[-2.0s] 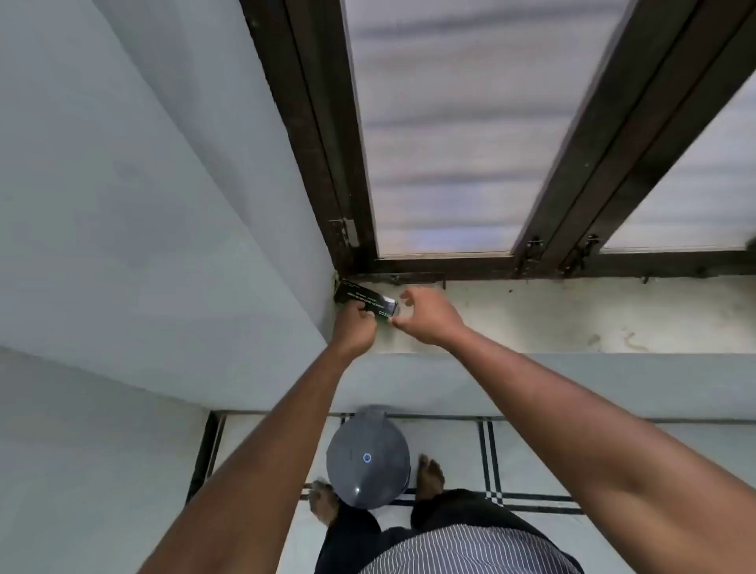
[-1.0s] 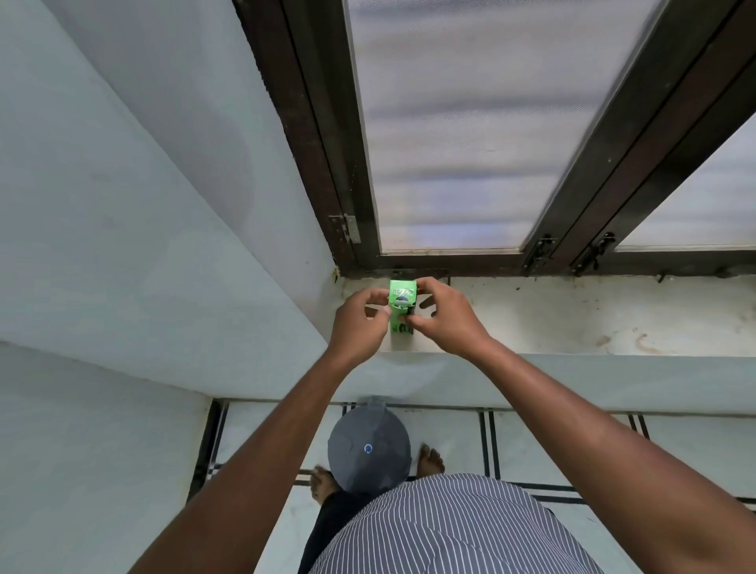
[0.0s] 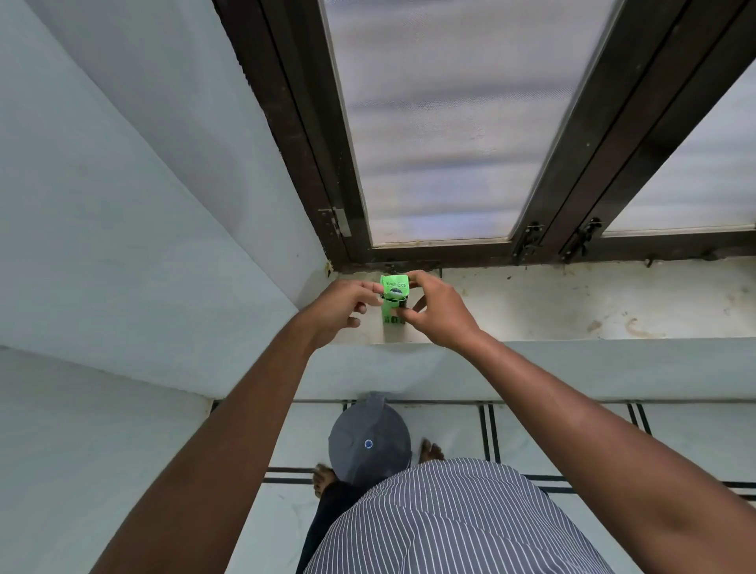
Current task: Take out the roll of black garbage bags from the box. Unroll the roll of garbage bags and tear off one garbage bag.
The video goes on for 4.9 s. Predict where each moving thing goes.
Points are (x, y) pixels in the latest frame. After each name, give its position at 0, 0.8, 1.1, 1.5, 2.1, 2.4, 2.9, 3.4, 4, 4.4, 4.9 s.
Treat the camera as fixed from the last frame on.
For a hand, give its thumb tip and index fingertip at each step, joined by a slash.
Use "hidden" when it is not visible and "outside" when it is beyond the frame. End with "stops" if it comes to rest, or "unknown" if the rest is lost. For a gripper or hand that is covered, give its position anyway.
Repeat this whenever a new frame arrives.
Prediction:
green and black cardboard box: (395, 297) (395, 297) (394, 295) (396, 294) (398, 301) (400, 306) (406, 306) (407, 286) (403, 300) stops
roll of black garbage bags: hidden hidden hidden (391, 285) (398, 293) (400, 294) (400, 293) (374, 244) (392, 259) stops
left hand: (377, 302)/(386, 295) (392, 268)/(392, 259) (379, 271)/(382, 261) (379, 286)/(384, 273) (387, 305)/(378, 291) (397, 295)/(393, 282) (395, 308)/(382, 292) (386, 241)/(362, 216) (392, 225)/(384, 237) (401, 239)/(410, 248) (409, 254)/(400, 251)
right hand: (396, 311)/(403, 278) (394, 309)/(400, 276) (391, 305)/(398, 276) (395, 275)/(412, 257) (389, 314)/(402, 272) (391, 310)/(399, 272) (385, 318)/(395, 275) (405, 305)/(409, 274) (395, 263)/(386, 264) (429, 256)/(415, 264) (411, 214)/(413, 223)

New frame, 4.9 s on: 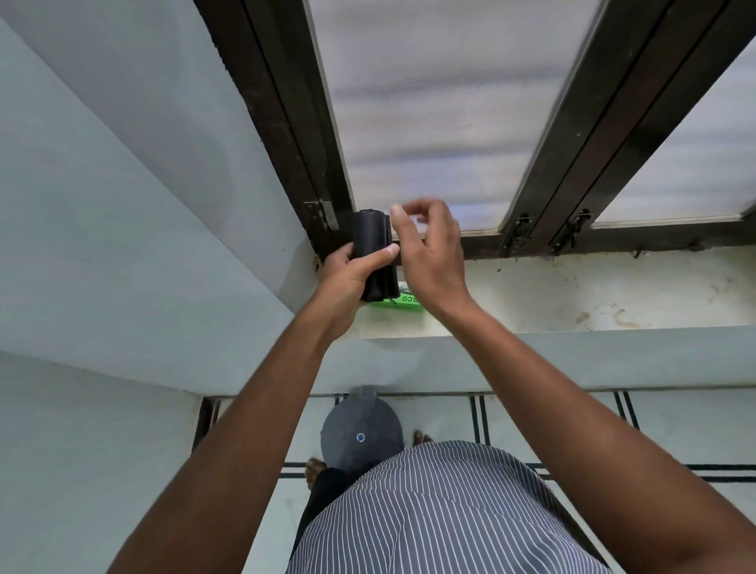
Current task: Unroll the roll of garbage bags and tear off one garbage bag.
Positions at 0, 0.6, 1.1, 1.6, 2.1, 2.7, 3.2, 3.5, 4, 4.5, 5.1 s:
roll of black garbage bags: (374, 254) (343, 256) (361, 254) (344, 252) (357, 243) (347, 256) (356, 252) (347, 249) (334, 249) (347, 246) (319, 247)
single black garbage bag: (420, 250) (427, 263) (428, 260) (433, 261) (450, 271) (456, 269) (455, 283) (451, 276) (441, 256) (445, 270) (433, 276)
left hand: (397, 247)/(388, 245) (363, 231)/(380, 239) (369, 231)/(390, 229) (362, 230)/(375, 230) (361, 218)/(379, 224) (370, 232)/(383, 231) (365, 218)/(386, 227) (350, 209)/(377, 224) (352, 220)/(363, 222) (343, 214)/(368, 220) (329, 216)/(347, 221)
right hand: (399, 207)/(401, 216) (391, 247)/(443, 249) (373, 218)/(401, 241) (406, 232)/(425, 212) (371, 228)/(423, 237) (397, 248)/(435, 229) (366, 226)/(381, 239) (374, 233)/(403, 239) (413, 222)/(417, 212) (373, 228)/(415, 232) (413, 231)/(433, 245)

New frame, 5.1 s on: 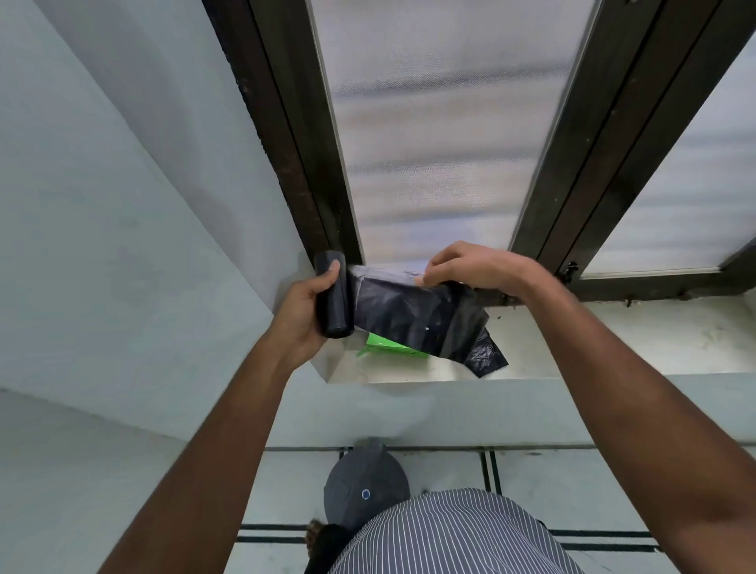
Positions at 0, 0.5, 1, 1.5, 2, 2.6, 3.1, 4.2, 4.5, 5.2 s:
roll of black garbage bags: (333, 293) (336, 298) (365, 298) (352, 289) (352, 289) (347, 292) (342, 297) (337, 313) (336, 318) (340, 314)
single black garbage bag: (435, 320) (440, 312) (445, 336) (451, 313) (453, 323) (457, 314) (458, 313) (455, 319) stops
left hand: (342, 267)/(358, 271) (349, 275)/(362, 274) (371, 272)/(388, 277) (352, 258)/(375, 265) (372, 272)/(380, 271) (342, 264)/(364, 266) (350, 262)/(369, 270) (362, 282)/(351, 287) (342, 298)/(345, 295) (358, 283)/(356, 299)
right hand: (416, 279)/(434, 292) (432, 284)/(447, 286) (376, 286)/(390, 288) (388, 262)/(427, 273) (384, 281)/(404, 281) (402, 278)/(447, 288) (412, 271)/(439, 282) (417, 277)/(443, 279) (416, 280)/(441, 282) (431, 281)/(454, 286)

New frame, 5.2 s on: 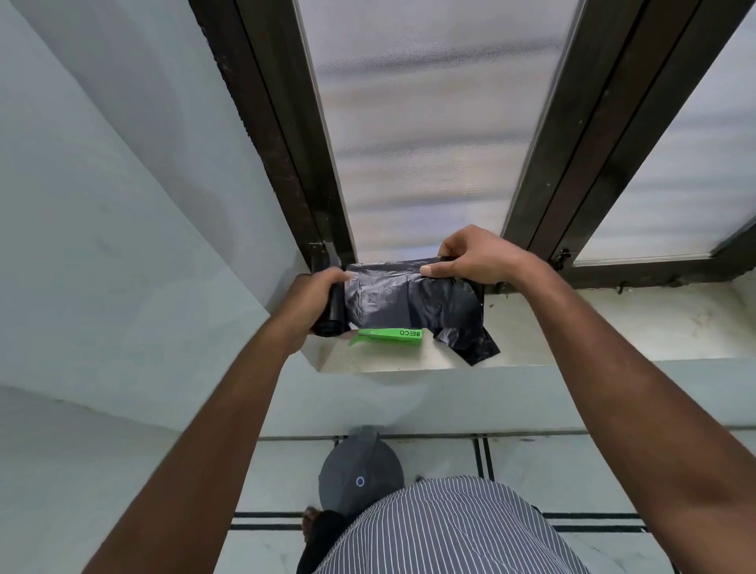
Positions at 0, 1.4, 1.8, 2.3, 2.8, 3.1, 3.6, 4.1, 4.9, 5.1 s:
roll of black garbage bags: (330, 303) (326, 293) (325, 297) (345, 309) (351, 313) (351, 309) (355, 293) (351, 287) (366, 289) (374, 280)
single black garbage bag: (449, 308) (440, 321) (443, 323) (441, 324) (439, 326) (442, 322) (441, 317) (448, 317) (431, 344) (431, 344)
left hand: (347, 272)/(346, 288) (357, 292)/(343, 293) (359, 291)/(349, 293) (363, 300)/(344, 298) (376, 299)/(378, 293) (377, 288)/(379, 287) (382, 277)/(371, 278) (381, 270)/(378, 268) (359, 269)/(364, 268) (375, 267)/(383, 268)
right hand: (421, 268)/(445, 274) (397, 284)/(433, 283) (403, 294)/(417, 296) (403, 296)/(439, 293) (392, 301)/(403, 299) (383, 293)/(401, 304) (390, 285)/(399, 294) (409, 277)/(410, 283) (379, 293)/(384, 310) (380, 312)/(382, 301)

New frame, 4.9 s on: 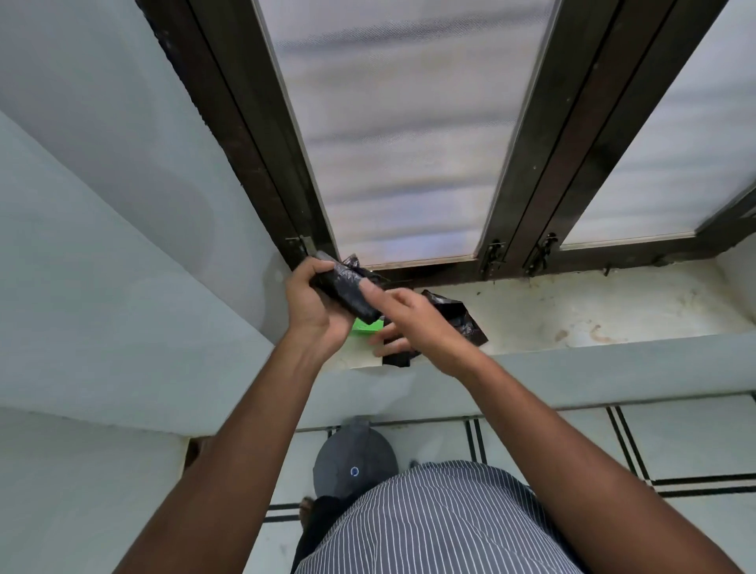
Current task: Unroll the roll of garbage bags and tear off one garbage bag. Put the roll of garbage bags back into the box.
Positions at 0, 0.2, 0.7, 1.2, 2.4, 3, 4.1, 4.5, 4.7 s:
green and black cardboard box: (370, 327) (370, 327) (370, 327) (370, 327) (370, 327) (370, 327) (370, 327) (347, 326) (331, 303)
roll of black garbage bags: (347, 286) (355, 277) (379, 296) (378, 312) (393, 300) (378, 294) (362, 279) (318, 264) (311, 266)
left hand: (338, 265)/(344, 264) (355, 263)/(364, 263) (373, 304)/(367, 279) (357, 259)/(364, 276) (366, 318)/(386, 304) (352, 281)/(340, 268) (372, 282)/(366, 276) (326, 256)/(328, 264) (316, 259)/(323, 267)
right hand: (361, 290)/(368, 306) (363, 310)/(365, 298) (378, 278)/(375, 286) (378, 303)/(379, 290) (408, 268)/(384, 288) (399, 299)/(381, 297) (393, 269)/(374, 265) (356, 335)/(352, 305) (340, 314)/(335, 285)

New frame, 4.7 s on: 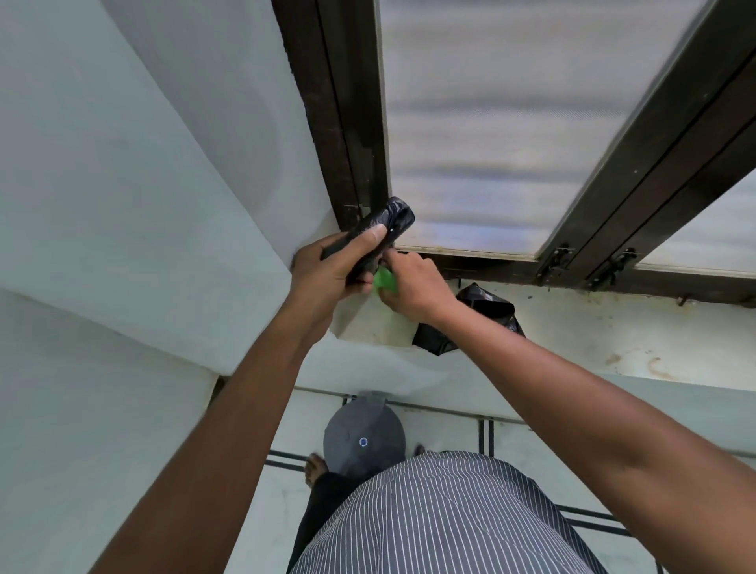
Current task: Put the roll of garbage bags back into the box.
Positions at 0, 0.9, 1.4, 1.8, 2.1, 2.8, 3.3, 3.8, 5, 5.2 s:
green and black cardboard box: (385, 279) (406, 292) (412, 286) (412, 287) (421, 279) (420, 276) (413, 281) (412, 280) (404, 279) (411, 282)
roll of black garbage bags: (369, 238) (379, 257) (395, 276) (403, 270) (421, 265) (416, 270) (409, 280) hidden hidden hidden
left hand: (376, 232)/(380, 241) (391, 258)/(374, 257) (391, 282)/(393, 259) (379, 280)/(423, 231) (402, 252)/(379, 254) (403, 260)/(406, 271) (378, 266)/(388, 271) (408, 245)/(387, 266) (397, 276)/(395, 270) (402, 279)/(401, 271)
right hand: (383, 291)/(383, 260) (387, 281)/(404, 266) (391, 296)/(410, 264) (391, 295)/(415, 253) (403, 281)/(433, 258) (405, 289)/(427, 264) (409, 290)/(418, 270) (404, 288)/(413, 272) (418, 281)/(410, 259) (411, 275)/(410, 253)

